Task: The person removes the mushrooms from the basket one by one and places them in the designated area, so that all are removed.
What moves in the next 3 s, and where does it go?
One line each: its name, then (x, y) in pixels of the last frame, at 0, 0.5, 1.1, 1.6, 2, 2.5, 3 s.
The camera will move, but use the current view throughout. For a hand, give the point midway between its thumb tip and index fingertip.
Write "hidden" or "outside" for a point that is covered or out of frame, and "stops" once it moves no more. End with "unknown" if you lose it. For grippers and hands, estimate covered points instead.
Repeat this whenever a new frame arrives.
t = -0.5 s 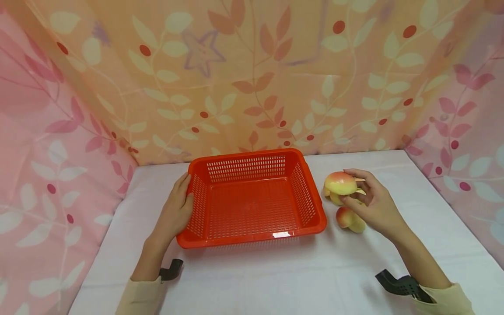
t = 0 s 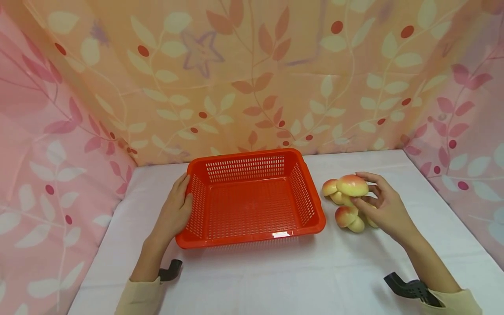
toy mushroom with red-yellow cap: (353, 187) (356, 189) (357, 187) (356, 188) (355, 188) (355, 192) (359, 216)

